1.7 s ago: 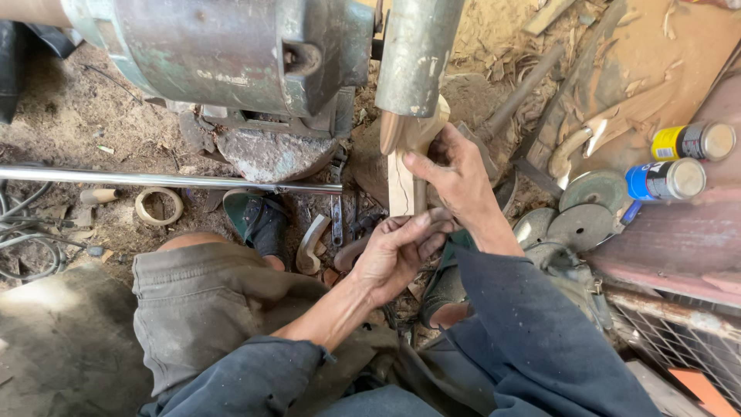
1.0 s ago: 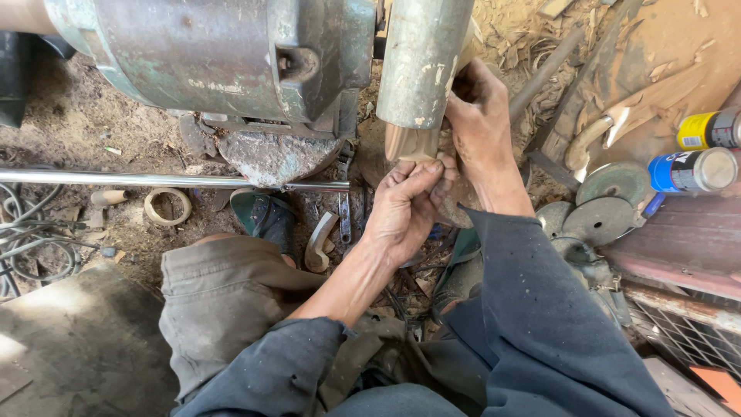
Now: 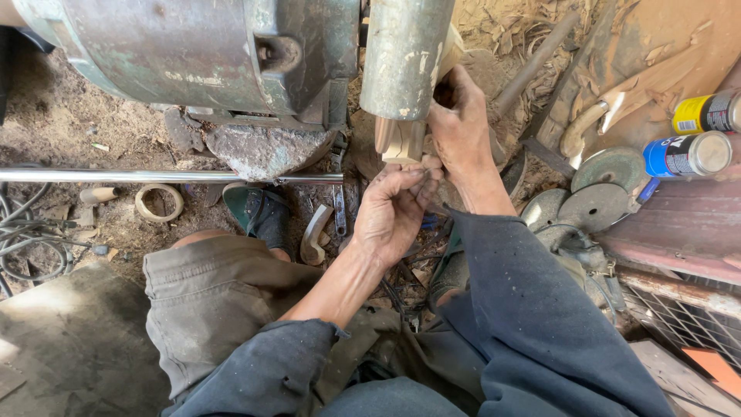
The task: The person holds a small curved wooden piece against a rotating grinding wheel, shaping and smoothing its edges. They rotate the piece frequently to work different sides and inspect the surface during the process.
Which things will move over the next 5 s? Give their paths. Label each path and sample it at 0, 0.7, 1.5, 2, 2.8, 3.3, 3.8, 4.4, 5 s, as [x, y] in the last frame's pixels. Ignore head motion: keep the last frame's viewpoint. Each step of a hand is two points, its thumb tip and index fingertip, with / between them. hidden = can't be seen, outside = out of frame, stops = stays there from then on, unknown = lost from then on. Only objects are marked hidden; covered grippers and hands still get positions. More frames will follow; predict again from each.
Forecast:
curved pale wooden piece: [409, 131] [398, 152] [408, 133] [412, 134] [398, 143] [397, 154] [399, 149] [409, 136] [412, 137]
left hand: [419, 170]/[417, 164] [400, 198]/[409, 187] [414, 161]/[418, 152] [415, 149]/[421, 141] [404, 184]/[408, 178] [404, 205]/[412, 202] [410, 202]/[413, 199] [413, 161]/[417, 154] [415, 166]/[418, 159]
right hand: [416, 90]/[420, 78] [397, 147]/[401, 121] [426, 80]/[430, 66] [432, 65]/[441, 69] [402, 115]/[414, 101] [393, 144]/[402, 118] [398, 131]/[404, 104] [425, 78]/[430, 67] [420, 85]/[427, 64]

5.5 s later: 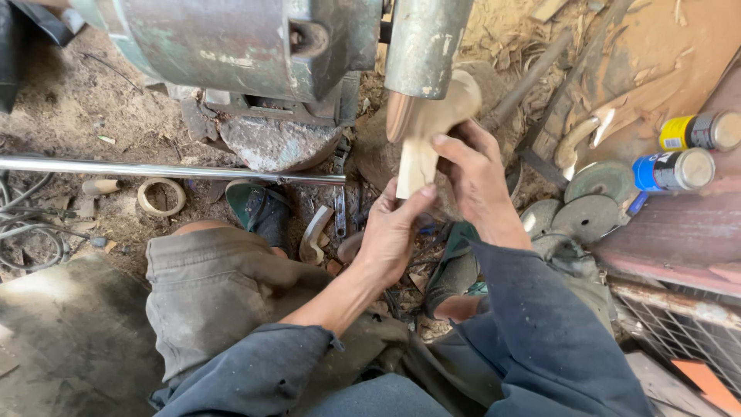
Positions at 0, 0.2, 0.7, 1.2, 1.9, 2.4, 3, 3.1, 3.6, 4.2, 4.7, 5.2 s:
curved pale wooden piece: [427, 127] [439, 141] [435, 116] [429, 119] [426, 123] [419, 126] [413, 146] [412, 138] [417, 125] [426, 125] [420, 123] [420, 130]
left hand: [430, 189]/[424, 174] [440, 198]/[427, 180] [441, 167]/[437, 170] [452, 138]/[446, 142] [446, 127]/[443, 134] [436, 157]/[431, 163] [433, 197]/[423, 196] [432, 190]/[424, 192] [439, 153]/[432, 163] [449, 133]/[441, 139] [442, 142]/[434, 147] [440, 180]/[433, 184]
right hand: [441, 136]/[434, 114] [453, 151]/[436, 136] [448, 114]/[431, 110] [450, 90]/[438, 86] [443, 88]/[435, 81] [432, 106]/[418, 95] [421, 155]/[405, 130] [424, 145]/[407, 121] [434, 103]/[423, 89] [446, 86]/[439, 73] [438, 94]/[428, 81] [429, 133]/[414, 113]

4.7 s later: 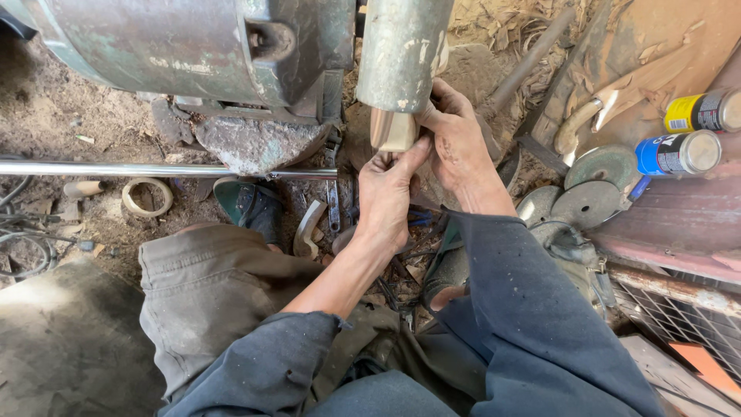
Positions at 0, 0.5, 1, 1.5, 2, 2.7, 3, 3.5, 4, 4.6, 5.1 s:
curved pale wooden piece: [399, 125] [399, 134] [430, 170] [420, 164] [394, 147] [401, 140] [422, 160] [430, 179] [412, 164] [397, 156] [393, 162]
left hand: [423, 145]/[416, 149] [422, 186]/[417, 188] [424, 225]/[393, 189] [423, 217]/[393, 172] [413, 202]/[390, 169] [410, 169]/[399, 153] [400, 211]/[382, 168] [415, 229]/[406, 197] [410, 200]/[389, 172] [407, 189]/[400, 170] [395, 185]/[385, 177]
right hand: [416, 95]/[407, 80] [409, 137]/[394, 115] [478, 167]/[462, 121] [442, 176]/[446, 120] [405, 144]/[403, 103] [412, 99]/[416, 80] [446, 148]/[444, 110] [468, 179]/[464, 130] [425, 180]/[442, 120] [408, 145]/[406, 102] [404, 137]/[409, 106]

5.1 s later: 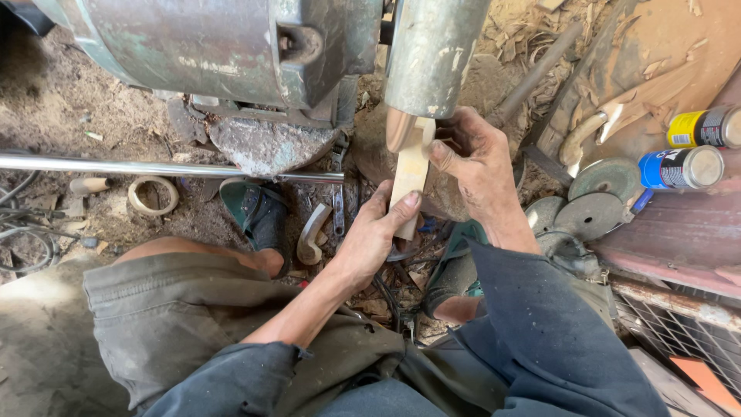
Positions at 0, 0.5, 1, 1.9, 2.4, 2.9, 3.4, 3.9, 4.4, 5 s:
curved pale wooden piece: [411, 171] [401, 167] [392, 163] [414, 167] [429, 164] [427, 164] [429, 163] [443, 183] [450, 207] [433, 156]
left hand: [413, 196]/[400, 185] [401, 177]/[403, 181] [389, 168]/[391, 176] [415, 188]/[417, 174] [443, 198]/[437, 167] [442, 193]/[428, 152] [449, 198]/[440, 166] [429, 211]/[416, 181] [418, 209]/[427, 176] [452, 197]/[442, 169]
right hand: [426, 149]/[430, 116] [430, 135]/[434, 115] [429, 136]/[432, 121] [427, 146]/[437, 115] [449, 170]/[443, 124] [448, 178]/[442, 134] [441, 159]/[439, 117] [486, 151]/[453, 150] [470, 178]/[441, 174] [446, 130]/[444, 100]

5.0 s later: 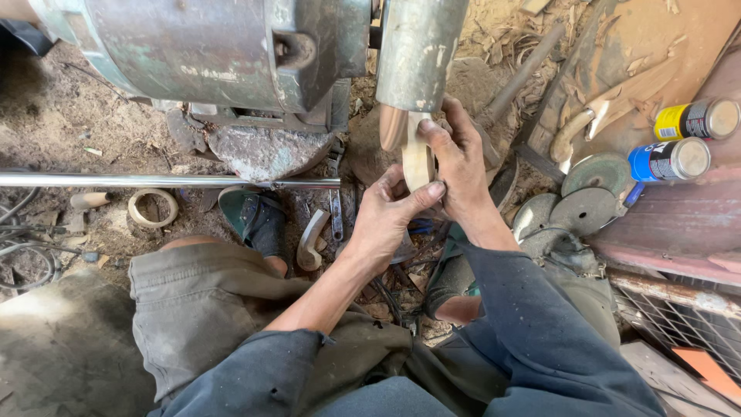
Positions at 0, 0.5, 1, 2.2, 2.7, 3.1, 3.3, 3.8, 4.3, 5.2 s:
curved pale wooden piece: [418, 152] [406, 148] [407, 141] [410, 178] [407, 166] [413, 152] [413, 150] [405, 167] [403, 178] [412, 150]
left hand: [437, 189]/[428, 165] [423, 168]/[423, 153] [419, 155]/[422, 154] [439, 231]/[428, 207] [435, 208]/[423, 183] [438, 183]/[432, 181] [436, 178]/[431, 179] [436, 207]/[429, 196] [435, 227]/[427, 219] [441, 170]/[425, 158]
right hand: [430, 126]/[427, 100] [414, 102]/[414, 94] [412, 98]/[417, 87] [421, 159]/[420, 119] [420, 126]/[422, 90] [427, 105]/[436, 64] [428, 97]/[432, 60] [415, 129]/[417, 88] [409, 148]/[410, 112] [433, 89]/[437, 53]

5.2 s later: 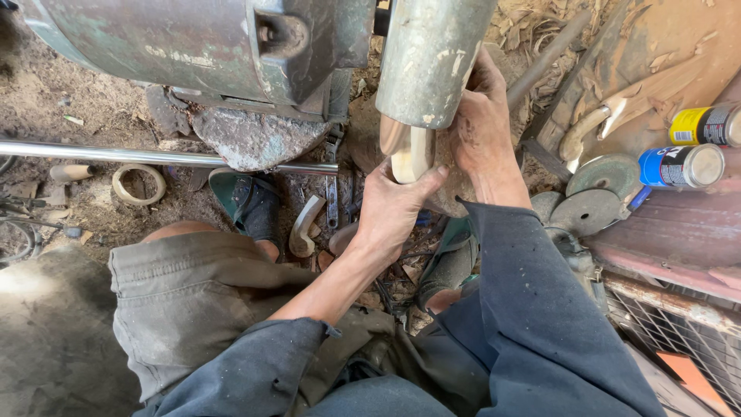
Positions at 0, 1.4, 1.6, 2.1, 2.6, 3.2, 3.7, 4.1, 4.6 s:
curved pale wooden piece: [413, 147] [450, 208] [454, 215] [444, 213] [448, 222] [439, 144] [430, 120] [429, 122] [422, 125]
left hand: [444, 172]/[427, 156] [428, 231]/[438, 221] [428, 212]/[437, 209] [416, 202]/[423, 187] [417, 241]/[402, 172] [413, 193]/[401, 160] [405, 168]/[392, 147] [408, 169]/[391, 152] [406, 170]/[389, 155]
right hand: [441, 80]/[448, 39] [497, 202]/[478, 186] [470, 253]/[458, 209] [455, 230]/[447, 194] [465, 224]/[445, 198] [435, 166]/[460, 117] [422, 144]/[449, 82] [419, 142]/[443, 82] [416, 140]/[437, 89]

